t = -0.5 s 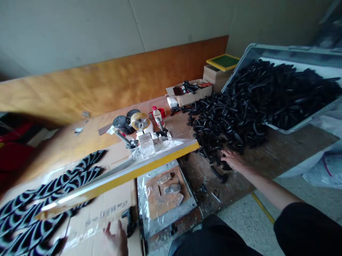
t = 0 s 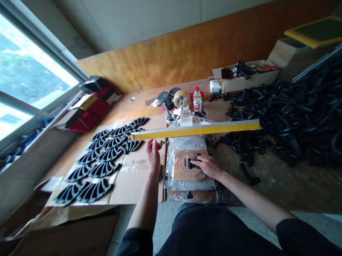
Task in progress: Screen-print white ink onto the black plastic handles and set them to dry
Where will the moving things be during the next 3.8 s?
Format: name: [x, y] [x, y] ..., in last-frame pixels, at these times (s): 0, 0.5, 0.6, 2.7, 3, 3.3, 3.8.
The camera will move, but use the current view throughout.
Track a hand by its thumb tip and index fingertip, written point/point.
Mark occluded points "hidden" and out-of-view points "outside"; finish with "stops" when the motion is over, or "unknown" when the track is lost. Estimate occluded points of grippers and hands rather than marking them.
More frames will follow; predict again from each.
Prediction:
screen printing frame: [195, 129] [197, 161] [194, 162] [193, 130] [193, 130] [193, 130] [190, 161]
black plastic handle: [193, 163] hidden hidden hidden [151, 170] [146, 174] [146, 174]
black plastic handle: hidden hidden hidden hidden [237, 147] [192, 162] hidden
left hand: [156, 140]/[157, 139] [166, 157]/[170, 156] [172, 163]/[171, 157] unknown
right hand: [198, 164]/[192, 162] [217, 144]/[214, 142] [213, 138]/[212, 133] [198, 163]/[197, 164] [241, 152]/[236, 152] [200, 161]/[193, 158] unknown

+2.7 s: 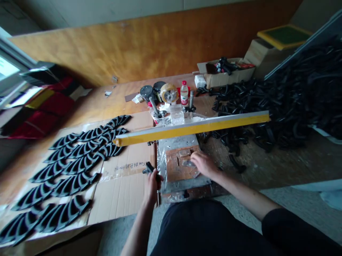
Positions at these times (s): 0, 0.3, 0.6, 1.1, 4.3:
screen printing frame: [192, 127] [192, 127] [192, 127] [188, 161] [189, 160]
black plastic handle: hidden [140, 176] [137, 184] stops
black plastic handle: hidden [226, 140] [186, 160] hidden hidden
right hand: [193, 160]/[192, 162] [230, 144]/[225, 144] [194, 157]/[186, 155] unknown

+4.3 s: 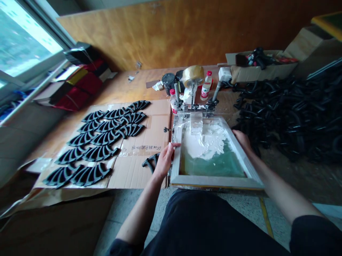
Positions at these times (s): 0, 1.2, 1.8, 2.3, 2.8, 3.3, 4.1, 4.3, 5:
screen printing frame: [211, 149] [205, 151] [233, 115] [228, 112] [228, 112] [210, 150] [203, 150] [203, 150] [226, 125]
ink-covered squeegee: [196, 124] [197, 133] [197, 102] [197, 102] [197, 102] [197, 102] [198, 153] [195, 155] [199, 107]
black plastic handle: hidden hidden [198, 150] [144, 172] stops
black plastic handle: hidden hidden hidden [252, 144] [201, 151] hidden hidden hidden [200, 151]
left hand: [173, 144]/[180, 144] [181, 154]/[178, 147] [174, 128]/[182, 127] [147, 166]/[151, 172] unknown

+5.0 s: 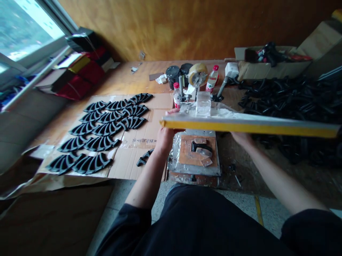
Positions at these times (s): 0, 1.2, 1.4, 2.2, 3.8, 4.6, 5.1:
screen printing frame: [230, 122] [235, 109] [235, 109] [210, 148] [238, 115] [205, 103] [205, 103]
black plastic handle: [201, 147] [152, 161] [137, 166] [137, 166] [137, 166] hidden hidden
black plastic handle: hidden [228, 134] [196, 146] hidden [200, 148] [130, 177] hidden
bunch of black plastic handles: [147, 156] [147, 156] [147, 156] [147, 156] [147, 156] [132, 162] [131, 150]
right hand: [220, 131]/[220, 133] [228, 138]/[226, 133] [197, 151]/[194, 143] unknown

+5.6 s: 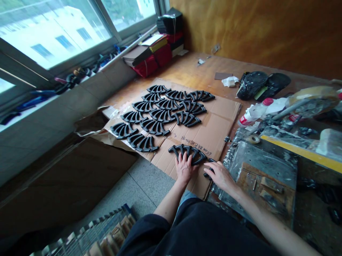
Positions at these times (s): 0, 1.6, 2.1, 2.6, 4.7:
screen printing frame: [305, 148] outside outside outside hidden
clear bottle with red cap: [328, 108] [328, 108] [322, 107] outside outside
bunch of black plastic handles: [188, 154] [182, 133] stops
right hand: [206, 169]/[204, 165] [336, 149]/[329, 146] [302, 110]/[316, 106] outside [337, 116]/outside

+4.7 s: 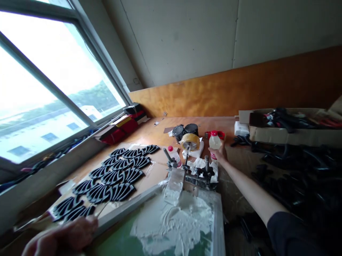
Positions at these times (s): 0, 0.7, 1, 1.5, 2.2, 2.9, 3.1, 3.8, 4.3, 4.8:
ink-covered squeegee: [174, 186] [174, 186] [174, 186] [172, 200] [178, 218] [180, 214] [183, 202] [178, 209] [178, 217] [180, 229]
right hand: [210, 148]/[216, 140] [222, 144]/[224, 141] [175, 185]/[173, 170] [167, 213]/[168, 208] [169, 237]/[170, 223] [174, 229]/[176, 220] [177, 213]/[180, 207] [171, 220]/[171, 208] [169, 235]/[172, 222] [167, 240]/[170, 233]

